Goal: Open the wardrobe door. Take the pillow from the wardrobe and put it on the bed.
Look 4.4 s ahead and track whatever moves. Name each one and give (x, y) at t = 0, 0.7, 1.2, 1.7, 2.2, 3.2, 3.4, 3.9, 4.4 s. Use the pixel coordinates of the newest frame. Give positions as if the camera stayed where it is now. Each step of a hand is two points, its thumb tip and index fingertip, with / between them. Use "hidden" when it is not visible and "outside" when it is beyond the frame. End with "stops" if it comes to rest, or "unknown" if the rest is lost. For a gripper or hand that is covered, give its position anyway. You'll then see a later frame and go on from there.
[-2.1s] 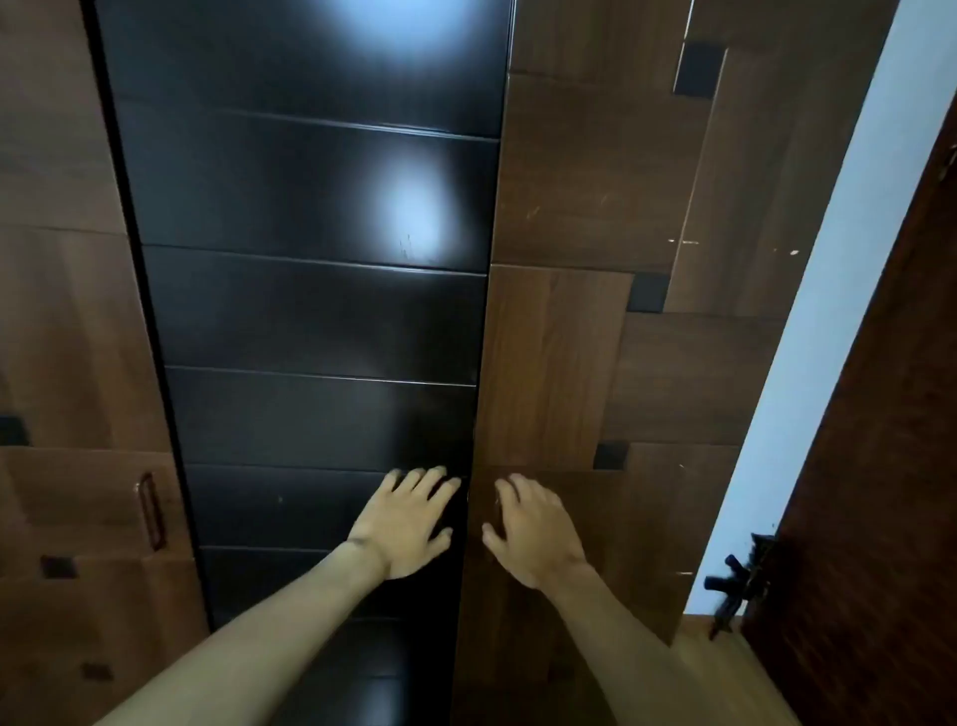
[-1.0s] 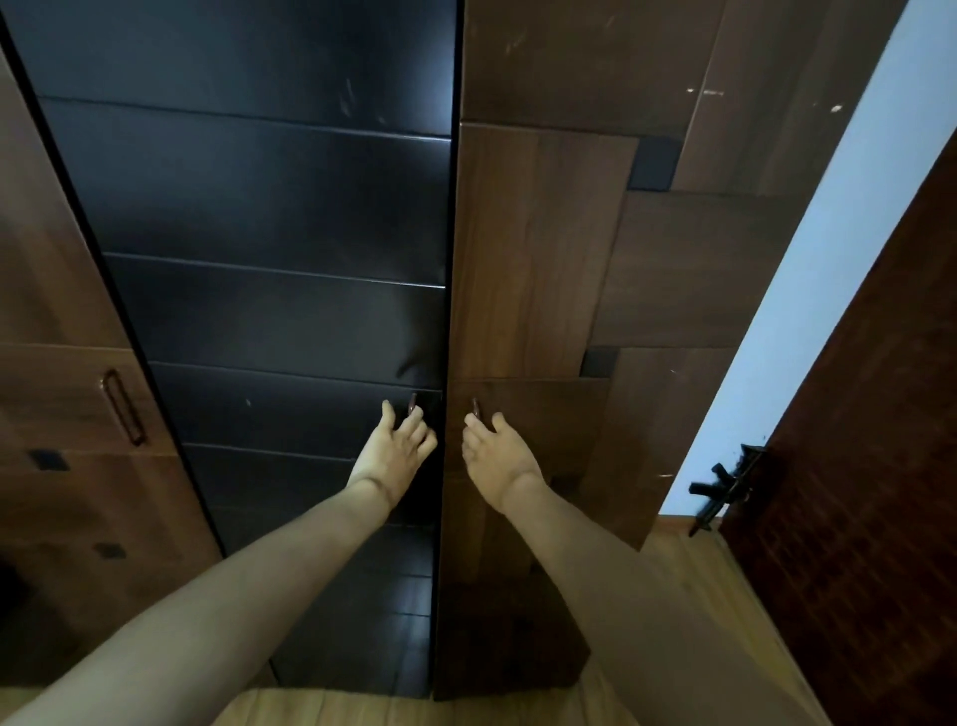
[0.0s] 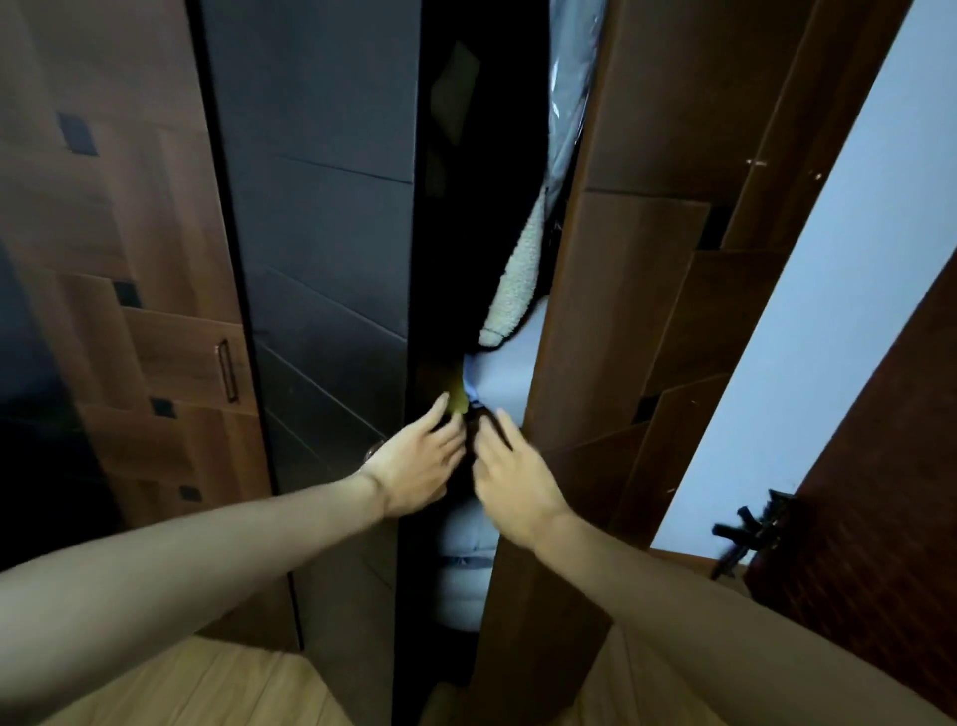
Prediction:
black wardrobe door: (329, 284) (247, 295) (78, 207) outside (80, 295) stops
brown patterned wardrobe door: (658, 299) (743, 336) (746, 332) (749, 329) stops
woven beige pillow with blue trim: (508, 367) (508, 367) (508, 367) (508, 367) (508, 367) (567, 320) (570, 318) (573, 344) (580, 371)
left hand: (446, 477)/(457, 428) (336, 485)/(346, 441) (144, 437)/(166, 371) (77, 410)/(97, 324) (249, 363)/(264, 328) (545, 350)/(511, 321) (544, 316)/(524, 313) (596, 331)/(595, 302) (638, 353)/(618, 314)
right hand: (485, 485)/(482, 449) (509, 493)/(522, 469) (188, 327)/(167, 247) (295, 375)/(310, 315) (498, 403)/(524, 373) (555, 309)/(612, 292) (561, 312)/(611, 312) (575, 346)/(614, 357) (606, 397)/(656, 391)

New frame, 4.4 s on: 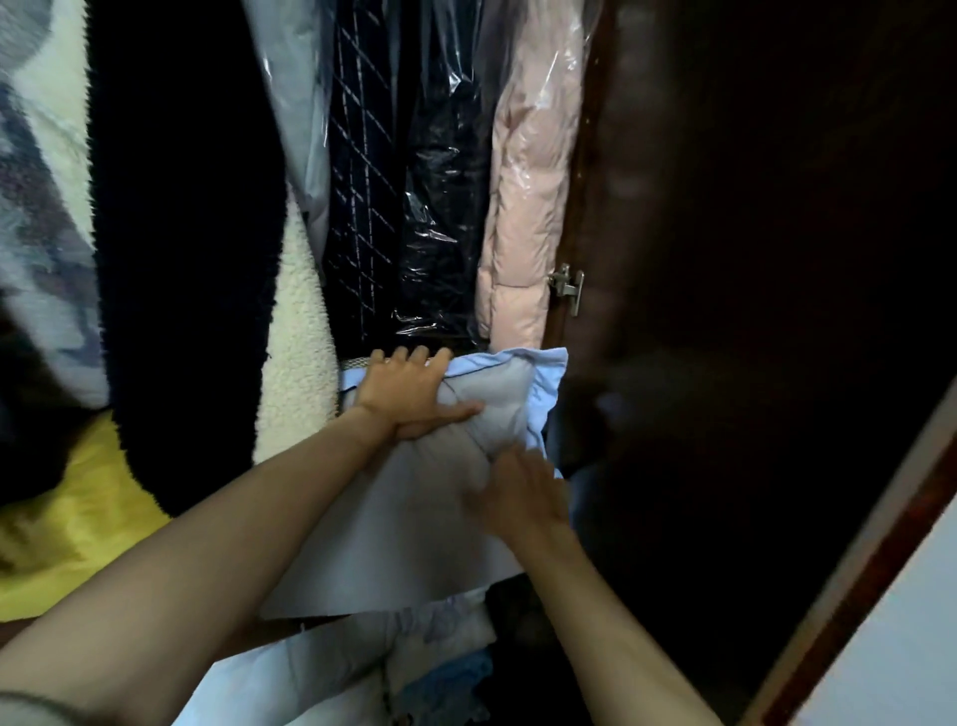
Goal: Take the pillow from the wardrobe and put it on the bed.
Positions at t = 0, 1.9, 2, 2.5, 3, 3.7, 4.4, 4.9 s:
woven beige pillow with blue trim: (426, 486) (413, 540) (412, 542) (401, 634) outside hidden hidden hidden
left hand: (481, 410)/(441, 360) (411, 538)/(398, 460) (412, 535)/(393, 464) (412, 541)/(429, 526) outside/(166, 703) unknown
right hand: (461, 478)/(511, 446) (440, 644)/(457, 630) (449, 639)/(460, 629) outside (412, 724)/outside unknown

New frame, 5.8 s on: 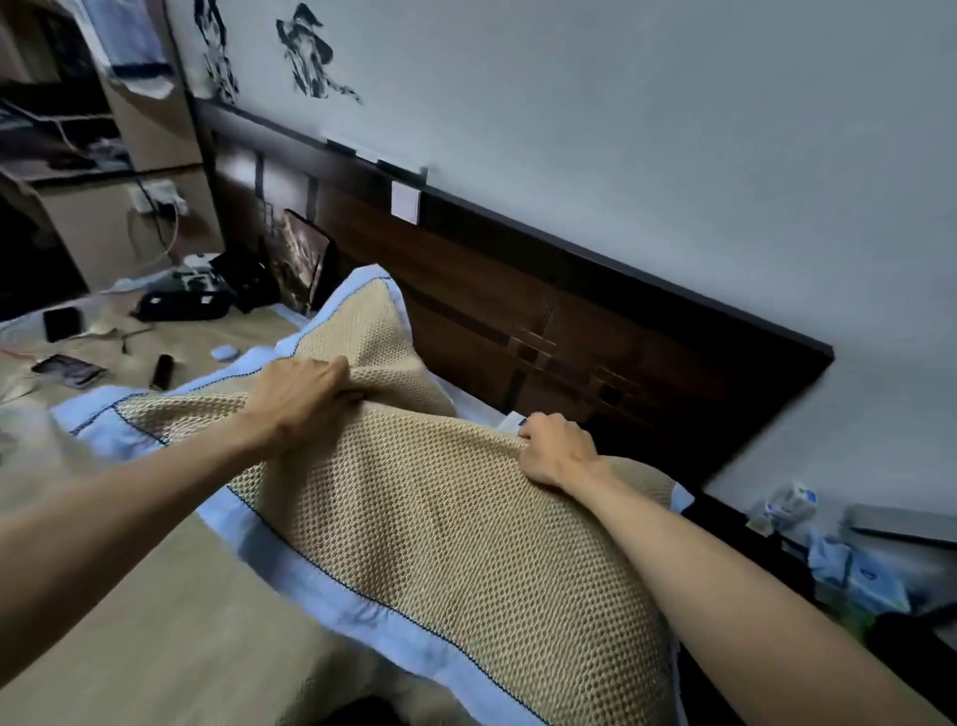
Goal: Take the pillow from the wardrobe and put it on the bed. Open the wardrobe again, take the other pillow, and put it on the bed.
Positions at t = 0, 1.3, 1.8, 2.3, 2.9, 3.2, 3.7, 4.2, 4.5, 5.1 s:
woven beige pillow with blue trim: (411, 486) (361, 391) (368, 399) (388, 385) (387, 386) (393, 354) (589, 363) hidden hidden hidden
left hand: (365, 393)/(328, 384) (338, 359)/(339, 344) (303, 370)/(287, 380) (355, 348)/(343, 338) (340, 352)/(329, 341) (455, 383)/(441, 371) (871, 412)/(835, 382) unknown
right hand: (528, 453)/(512, 452) (403, 399)/(423, 381) (428, 391)/(435, 396) (439, 374)/(451, 369) (448, 398)/(479, 385) (502, 411)/(520, 401) outside unknown

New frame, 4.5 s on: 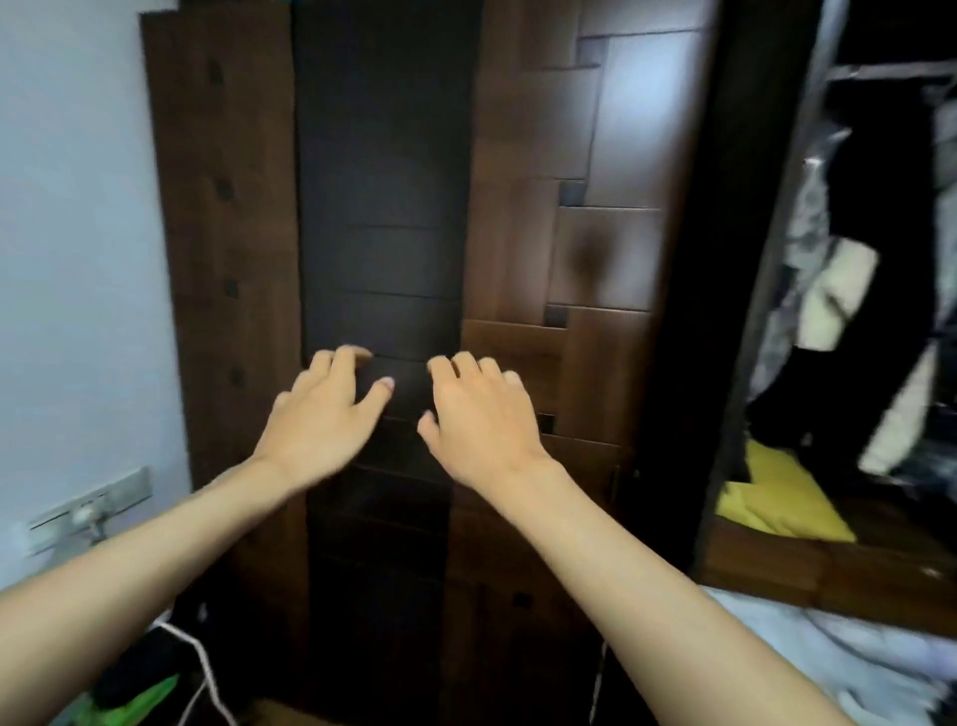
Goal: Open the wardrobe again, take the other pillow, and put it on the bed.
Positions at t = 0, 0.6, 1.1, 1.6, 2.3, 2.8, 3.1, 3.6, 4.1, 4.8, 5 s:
yellow pillow: (778, 497) (778, 497) (778, 497) (766, 479) (774, 507) (802, 539) (785, 541) (804, 554) (854, 627) outside outside
left hand: (393, 376)/(374, 353) outside (826, 460)/(803, 443) (783, 454)/(773, 434) (804, 462)/(754, 437) (821, 500)/(758, 464) (800, 498)/(751, 476) (813, 512)/(777, 493) (870, 552)/(809, 528) (905, 623)/(812, 601) (938, 700)/(836, 683)
right hand: (419, 410)/(432, 362) outside (931, 524)/(947, 504) (802, 480)/(812, 470) (810, 488)/(817, 488) (823, 494)/(836, 477) (807, 498)/(822, 487) (827, 533)/(854, 523) (875, 546)/(847, 516) (882, 607)/(815, 556) (901, 681)/(812, 616)

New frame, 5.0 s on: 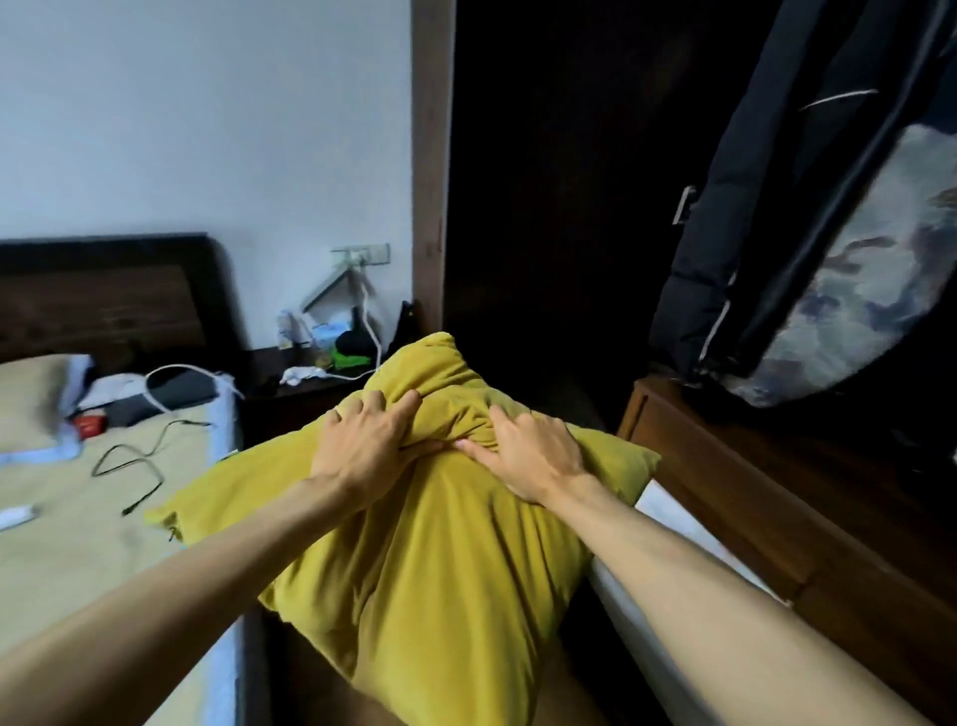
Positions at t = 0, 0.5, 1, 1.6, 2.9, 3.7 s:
yellow pillow: (419, 516) outside outside outside outside outside
left hand: (443, 443)/(412, 402) (36, 494)/(45, 442) outside outside outside outside
right hand: (456, 437)/(491, 403) (114, 464)/(170, 449) outside outside outside outside

